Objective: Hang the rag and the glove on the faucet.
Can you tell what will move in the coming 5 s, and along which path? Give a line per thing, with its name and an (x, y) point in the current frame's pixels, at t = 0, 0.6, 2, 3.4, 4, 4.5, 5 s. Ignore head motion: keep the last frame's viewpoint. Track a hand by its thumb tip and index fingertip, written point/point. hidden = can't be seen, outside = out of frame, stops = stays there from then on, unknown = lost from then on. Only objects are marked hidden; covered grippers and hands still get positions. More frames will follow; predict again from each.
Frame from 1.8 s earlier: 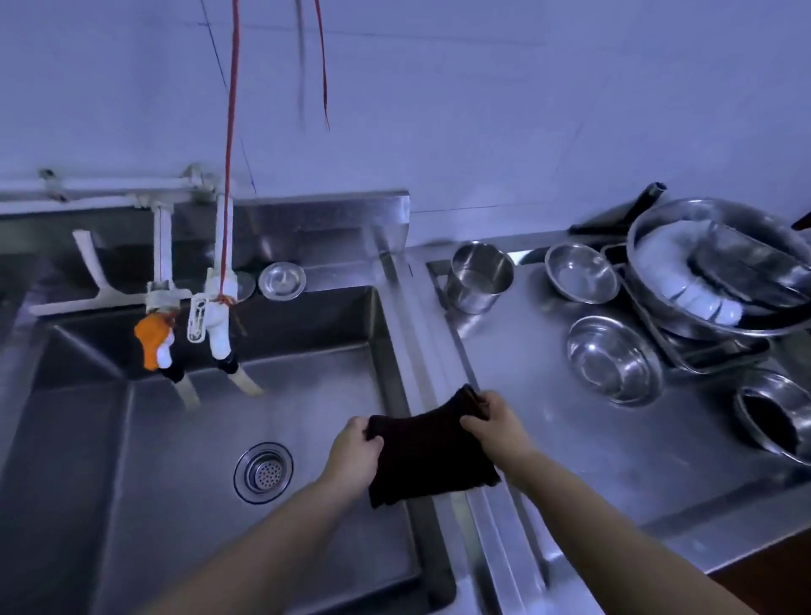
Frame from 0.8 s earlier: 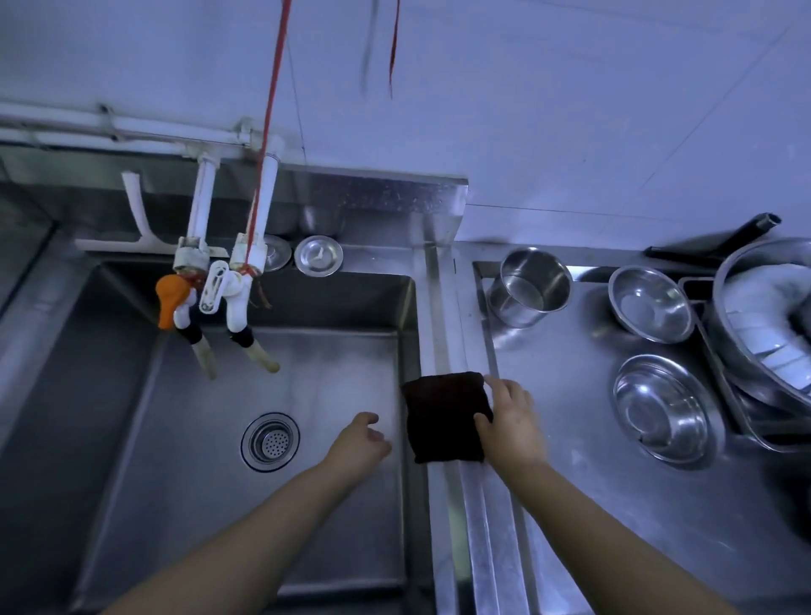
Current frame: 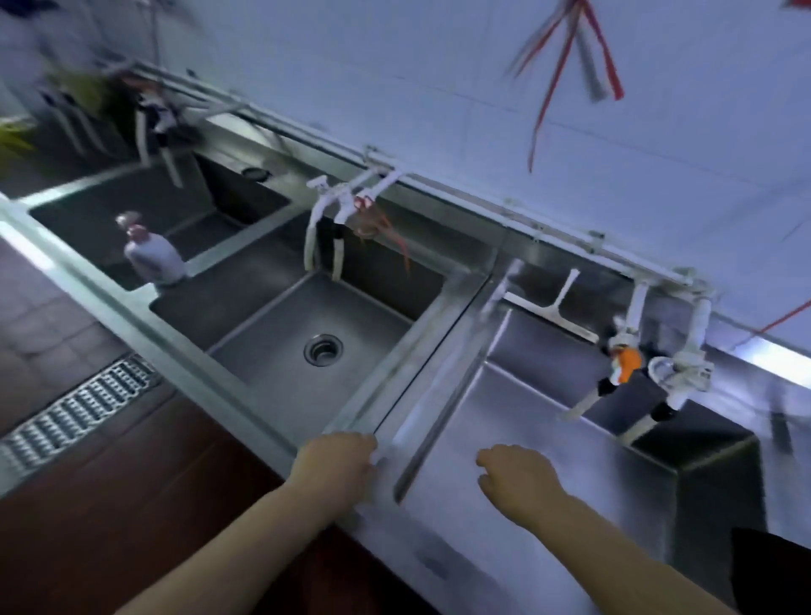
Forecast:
pair of yellow rubber gloves: (10, 139) (10, 139) (10, 139) outside outside outside (31, 177)
left hand: (370, 453)/(370, 443) (28, 437)/(38, 421) outside outside outside outside outside
right hand: (484, 463)/(482, 461) (220, 381)/(228, 382) outside outside outside outside outside

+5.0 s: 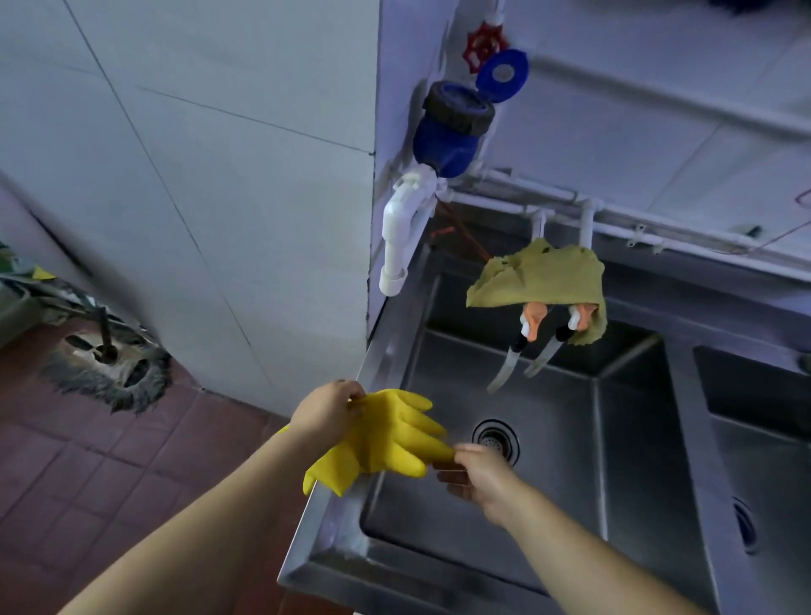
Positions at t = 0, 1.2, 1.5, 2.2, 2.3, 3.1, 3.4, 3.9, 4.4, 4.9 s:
pair of yellow rubber gloves: (378, 437) (565, 412) (592, 462) outside outside hidden hidden hidden hidden hidden
yellow-green cloth: (542, 279) (530, 276) (566, 304) outside outside outside outside hidden hidden outside
left hand: (359, 403)/(362, 395) (468, 398)/(462, 389) (490, 397)/(487, 384) outside outside outside outside unknown
right hand: (449, 455)/(436, 452) (574, 301)/(574, 285) (642, 266)/(637, 271) outside outside unknown

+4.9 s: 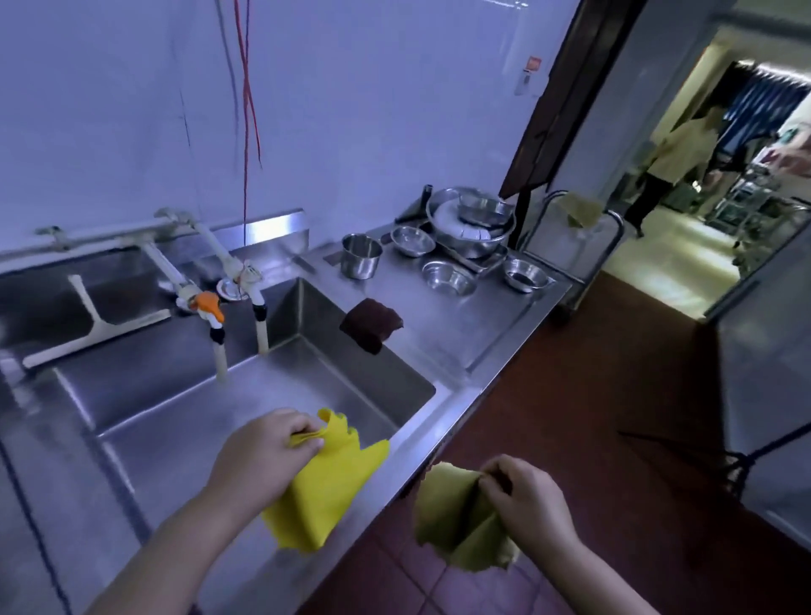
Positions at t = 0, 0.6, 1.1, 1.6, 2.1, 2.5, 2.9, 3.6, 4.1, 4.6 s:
pair of yellow rubber gloves: (324, 482) (326, 395) (360, 368) (345, 349) (264, 267) (269, 234) (269, 257) (265, 256) (260, 239) (262, 243)
yellow-green cloth: (464, 516) (425, 370) (423, 363) (411, 355) (411, 355) (411, 355) (411, 355) (411, 355) (411, 355) (423, 364)
left hand: (324, 448)/(325, 443) (337, 353)/(340, 347) (366, 329)/(370, 326) (359, 286)/(353, 289) (238, 224)/(229, 222) (212, 163)/(221, 164) (238, 211)/(251, 210) (226, 203)/(254, 223) (262, 225)/(259, 218) (401, 318)/(396, 316)
right hand: (482, 484)/(481, 485) (433, 333)/(432, 335) (434, 320)/(431, 320) (367, 309)/(343, 294) (301, 232)/(312, 225) (281, 199)/(296, 199) (276, 215)/(294, 214) (292, 240)/(305, 219) (373, 292)/(365, 280) (433, 319)/(425, 316)

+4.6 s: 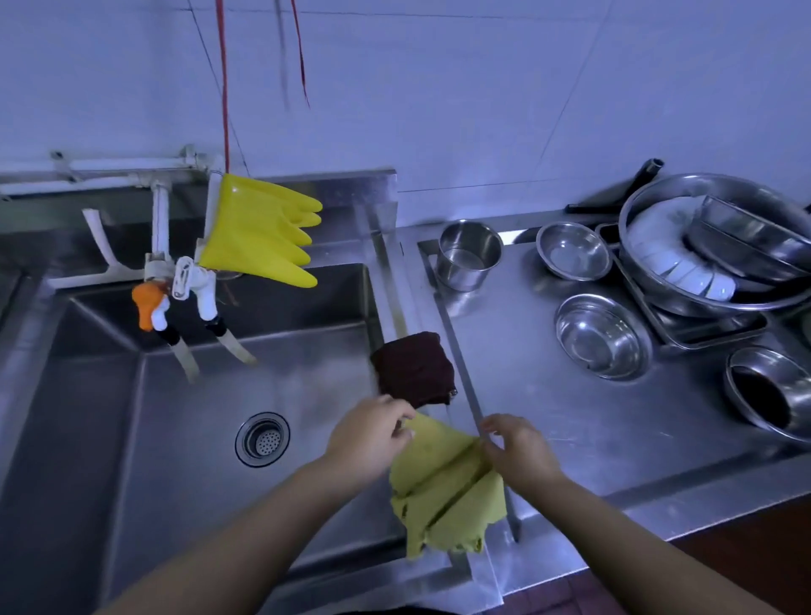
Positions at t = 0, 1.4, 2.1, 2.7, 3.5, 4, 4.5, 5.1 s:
yellow-green cloth: (445, 486) (276, 474) outside (308, 605) (291, 559) (238, 552) (210, 563) (272, 518)
left hand: (412, 423)/(414, 409) (234, 529)/(228, 513) outside outside/(230, 578) (178, 602)/(146, 542) outside/(118, 600) outside outside/(154, 591)
right hand: (484, 439)/(478, 422) (393, 451)/(389, 456) outside (336, 546)/(334, 533) (245, 582)/(240, 581) (195, 561)/(154, 555) (224, 587)/(189, 572) (215, 566)/(224, 593)

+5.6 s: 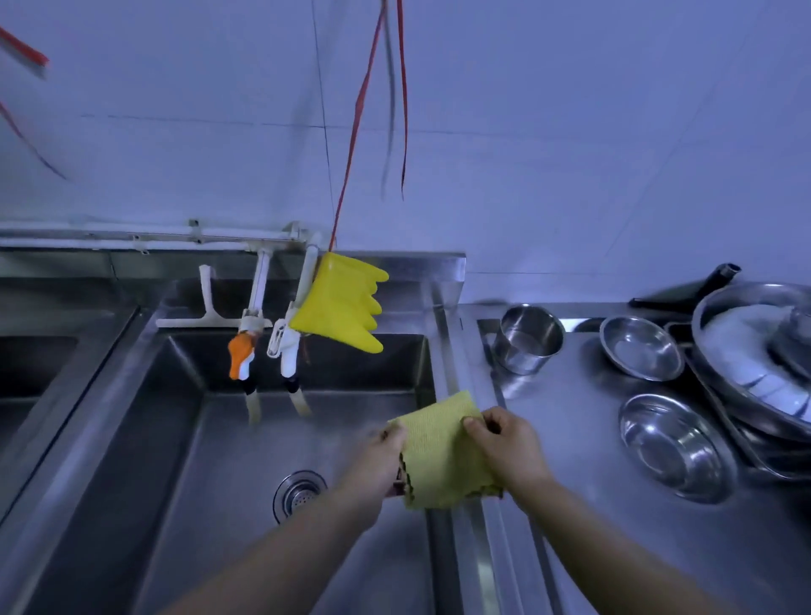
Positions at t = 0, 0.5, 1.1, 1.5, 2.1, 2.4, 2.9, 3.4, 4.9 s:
yellow-green cloth: (444, 450) (460, 370) (456, 381) (450, 377) stops
left hand: (401, 420)/(407, 434) (441, 378)/(431, 337) (426, 393)/(429, 366) (352, 441)/(361, 421) outside unknown
right hand: (467, 419)/(476, 436) (482, 362)/(484, 353) (486, 381)/(485, 358) (428, 406)/(421, 401) outside outside outside outside outside

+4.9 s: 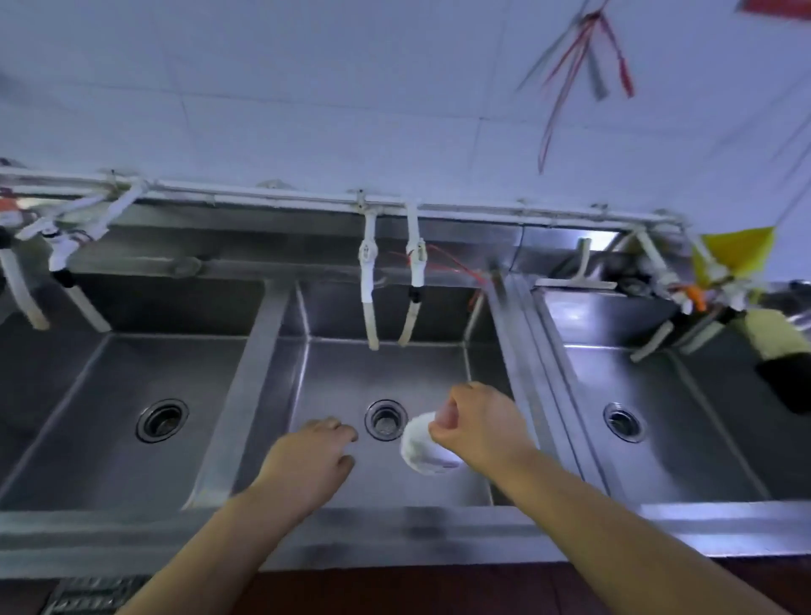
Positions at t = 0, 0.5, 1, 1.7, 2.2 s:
white soap bottle with pink pump: (431, 441) (747, 525) outside (800, 326) (731, 280)
left hand: (353, 443)/(361, 423) (687, 483)/(676, 464) (769, 428)/(754, 420) (770, 352)/(758, 348) (768, 360)/(756, 364)
right hand: (441, 415)/(450, 417) outside outside outside (770, 257)/(775, 255)

